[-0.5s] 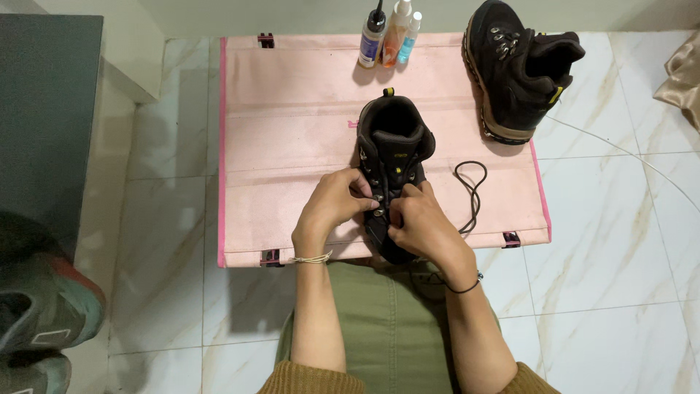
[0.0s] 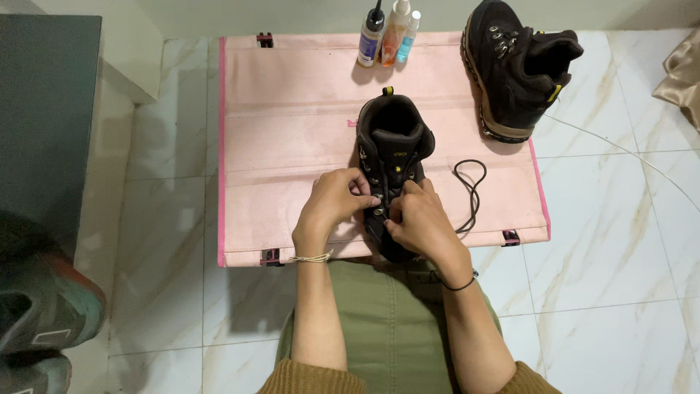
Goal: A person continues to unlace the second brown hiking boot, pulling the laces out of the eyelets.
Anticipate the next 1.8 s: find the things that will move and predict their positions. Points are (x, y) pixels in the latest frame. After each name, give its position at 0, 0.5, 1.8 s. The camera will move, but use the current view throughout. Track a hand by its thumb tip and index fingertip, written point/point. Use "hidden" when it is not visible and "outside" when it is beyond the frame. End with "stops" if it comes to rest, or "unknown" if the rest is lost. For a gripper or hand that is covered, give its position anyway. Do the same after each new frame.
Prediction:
left hand: (378, 209)/(368, 201) (376, 188)/(366, 185) (382, 196)/(366, 199)

